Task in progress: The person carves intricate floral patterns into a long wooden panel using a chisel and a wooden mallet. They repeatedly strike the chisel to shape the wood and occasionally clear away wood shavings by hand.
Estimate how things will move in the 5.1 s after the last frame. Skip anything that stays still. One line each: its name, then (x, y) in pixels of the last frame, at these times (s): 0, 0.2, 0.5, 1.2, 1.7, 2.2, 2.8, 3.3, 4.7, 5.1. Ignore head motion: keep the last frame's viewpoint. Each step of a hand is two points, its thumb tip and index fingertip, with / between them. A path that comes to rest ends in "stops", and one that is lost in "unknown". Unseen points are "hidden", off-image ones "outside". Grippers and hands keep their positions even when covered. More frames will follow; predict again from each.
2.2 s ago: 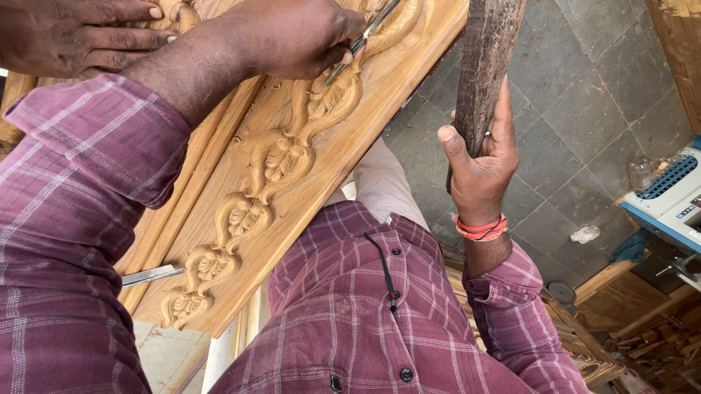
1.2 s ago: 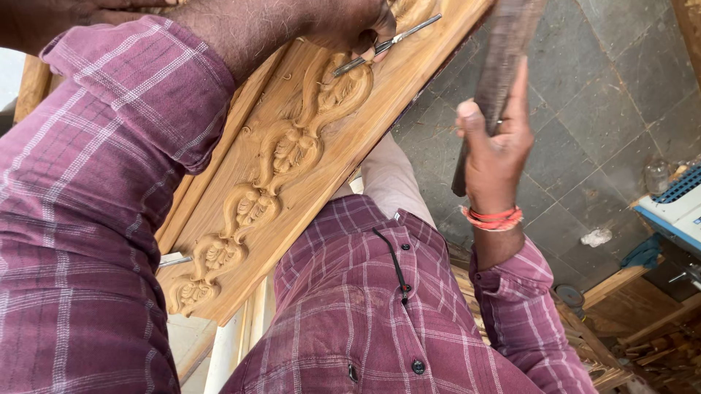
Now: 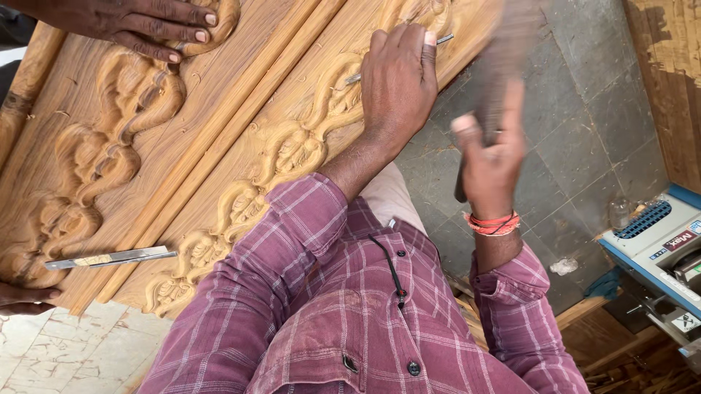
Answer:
dark wooden mallet stick: (498, 77) (500, 81) (506, 83) (470, 82) (452, 100) (491, 92) (474, 131) (436, 156) (334, 233) (334, 239)
thin dark steel carving chisel: (399, 59) (400, 60) (400, 64) (394, 80) (378, 90) (315, 46) (211, 142) (284, 217) (280, 278) (268, 283)
left hand: (431, 36)/(421, 43) (432, 39)/(419, 50) (434, 41)/(421, 55) (423, 63)/(415, 80) (397, 86)/(383, 98) (317, 27)/(325, 55) (230, 143)/(230, 135) (293, 220)/(290, 210) (286, 283)/(278, 274) (270, 283)/(269, 281)
right hand: (460, 116)/(519, 74) (463, 127)/(512, 88) (471, 124)/(524, 84) (430, 144)/(496, 95) (411, 155)/(479, 115) (441, 150)/(505, 111) (453, 173)/(496, 118) (436, 197)/(450, 131) (362, 264)/(343, 219) (362, 270)/(343, 224)

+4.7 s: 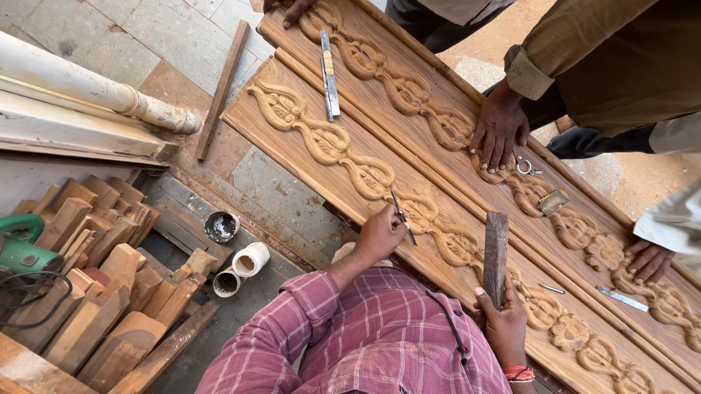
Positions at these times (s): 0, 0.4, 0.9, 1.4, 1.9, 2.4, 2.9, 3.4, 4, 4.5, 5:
dark wooden mallet stick: (495, 268) (497, 270) (503, 274) (513, 293) (521, 312) (516, 303) (539, 302) (538, 277) (564, 255) (559, 259) (581, 267)
thin dark steel carving chisel: (403, 218) (397, 208) (398, 202) (437, 221) (449, 202) (521, 207) (541, 207) (546, 210) (544, 214) (539, 209) (546, 205)
left hand: (403, 225)/(401, 215) (402, 211)/(396, 207) (409, 206)/(404, 204) (445, 227)/(439, 220) (455, 212)/(452, 202) (515, 212)/(520, 206) (529, 203)/(528, 203) (534, 203)/(540, 203) (534, 204)/(538, 204) (530, 197)/(538, 203) (540, 197)/(545, 201)
right hand: (478, 293)/(498, 272) (479, 294)/(503, 273) (483, 296)/(509, 275) (492, 311)/(517, 296) (502, 317)/(527, 309) (499, 306)/(519, 306) (517, 296)/(537, 308) (516, 272)/(533, 285) (546, 253)/(578, 262) (541, 255)/(571, 266) (572, 258)/(600, 268)

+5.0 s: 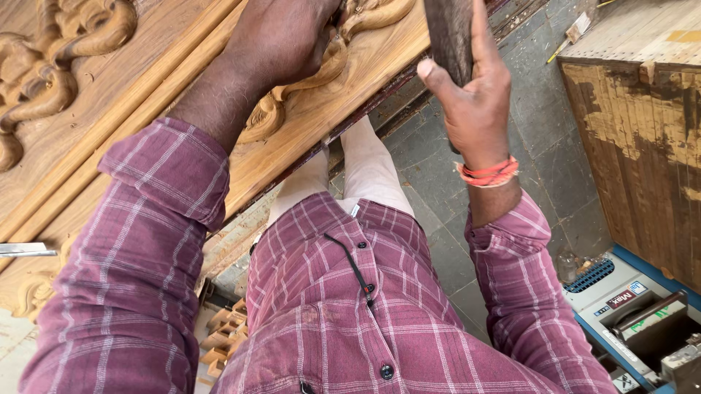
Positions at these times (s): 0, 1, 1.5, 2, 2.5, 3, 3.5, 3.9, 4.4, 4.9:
dark wooden mallet stick: (450, 44) (397, 21) (378, 7) (373, 16) (469, 68) (456, 61) (430, 41) (456, 28) (442, 22) (398, 13)
thin dark steel carving chisel: (337, 15) hidden hidden (316, 33) (346, 15) (347, 23) (342, 19) (338, 14) (336, 10) (319, 20)
left hand: (321, 25)/(329, 16) (316, 30)/(314, 24) (302, 29)/(311, 17) (310, 51)/(304, 43) (330, 34)/(328, 19) (327, 34)/(329, 23) (319, 23)/(328, 20) (326, 29)/(324, 20) (321, 31)/(322, 22) (320, 38)/(313, 21)
right hand: (426, 65)/outside (406, 69)/outside (403, 69)/outside (403, 81)/outside (444, 98)/(486, 51) (429, 83)/(474, 30) (420, 80)/(453, 9) (433, 50)/outside (423, 51)/outside (415, 69)/outside

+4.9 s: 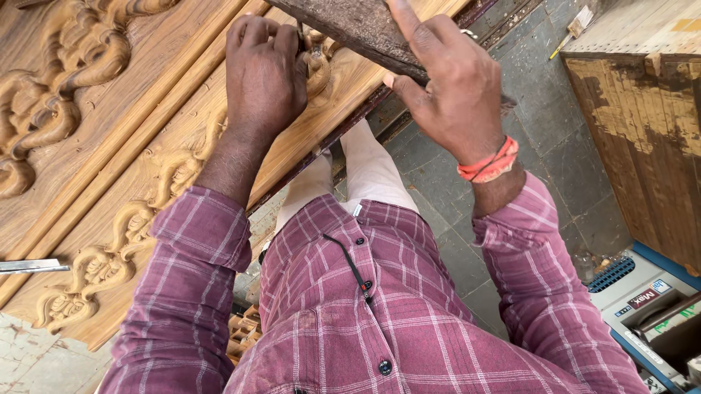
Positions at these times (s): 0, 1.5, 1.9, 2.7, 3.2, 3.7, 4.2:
dark wooden mallet stick: (367, 31) (396, 55) (416, 125) (449, 148) (451, 131) (432, 127) (447, 138)
thin dark steel carving chisel: (300, 37) (224, 82) (289, 47) (340, 80) (352, 93) (364, 92) (370, 96)
left hand: (302, 54)/(294, 38) (241, 91)/(237, 82) (288, 66)/(293, 56) (335, 86)/(339, 78) (351, 87)/(361, 75) (353, 97)/(362, 88) (360, 97)/(368, 94)
right hand: (392, 82)/(398, 2) (391, 111)/(418, 50) (408, 158)/(424, 116) (426, 191)/(465, 146) (424, 168)/(480, 113) (413, 171)/(463, 121) (422, 172)/(471, 137)

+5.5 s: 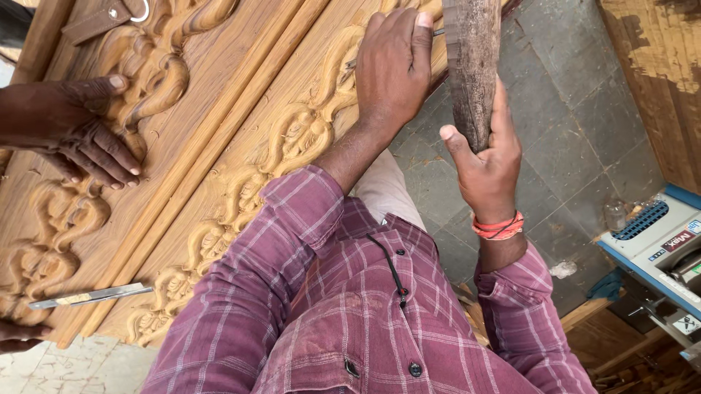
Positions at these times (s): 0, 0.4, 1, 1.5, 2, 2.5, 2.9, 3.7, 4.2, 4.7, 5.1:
dark wooden mallet stick: (473, 71) (509, 71) (459, 66) (463, 71) (517, 99) (508, 94) (507, 87) (493, 69) (519, 73) (501, 74) (522, 78)
thin dark steel carving chisel: (396, 48) (403, 49) (395, 47) (388, 46) (387, 17) (382, 32) (387, 37) (420, 34) (422, 38) (417, 42) (416, 41)
left hand: (427, 15)/(419, 31) (424, 22)/(419, 40) (422, 39)/(412, 61) (388, 39)/(384, 52) (385, 25)/(384, 22) (368, 39)/(369, 24) (381, 42)/(389, 33) (447, 8)/(439, 15) (457, 8)/(445, 19) (456, 12)/(442, 36) (451, 14)/(436, 36)
right hand: (444, 128)/(494, 82) (462, 131)/(527, 86) (426, 139)/(493, 94) (430, 139)/(497, 95) (471, 148)/(525, 113) (466, 141)/(522, 100) (477, 128)/(523, 83) (459, 114)/(519, 58) (487, 101)/(540, 56) (470, 110)/(521, 58) (486, 101)/(547, 58)

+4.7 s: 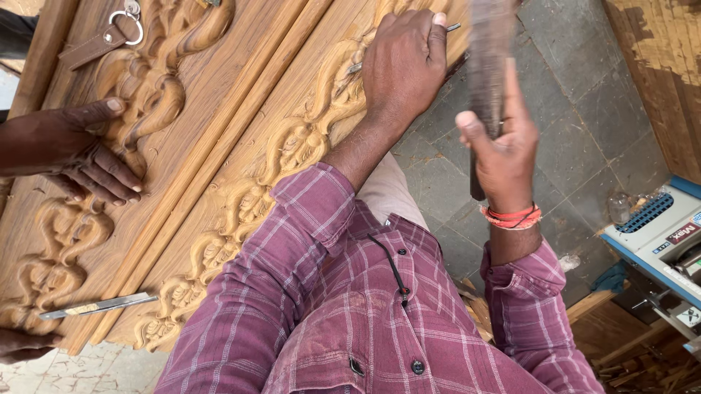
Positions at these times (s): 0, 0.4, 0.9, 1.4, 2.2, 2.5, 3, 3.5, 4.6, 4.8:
dark wooden mallet stick: (489, 77) (507, 81) (504, 80) (492, 74) (514, 81) (530, 99) (578, 11) outside outside outside
thin dark steel carving chisel: (405, 48) (403, 47) (403, 51) (405, 56) (374, 24) (266, 10) (302, 114) (323, 147) (306, 110) (306, 110)
left hand: (442, 17)/(430, 40) (436, 19)/(423, 42) (432, 27)/(419, 52) (428, 35)/(416, 57) (372, 14)/(379, 37) (257, 9)/(279, 31) (319, 124)/(312, 109) (358, 148)/(348, 129) (379, 163)/(372, 152) (399, 141)/(388, 129)
right hand: (459, 113)/(508, 60) (474, 105)/(534, 60) (465, 121)/(527, 80) (443, 124)/(514, 80) (446, 137)/(518, 88) (472, 132)/(530, 91) (488, 61)/(572, 5) outside outside outside

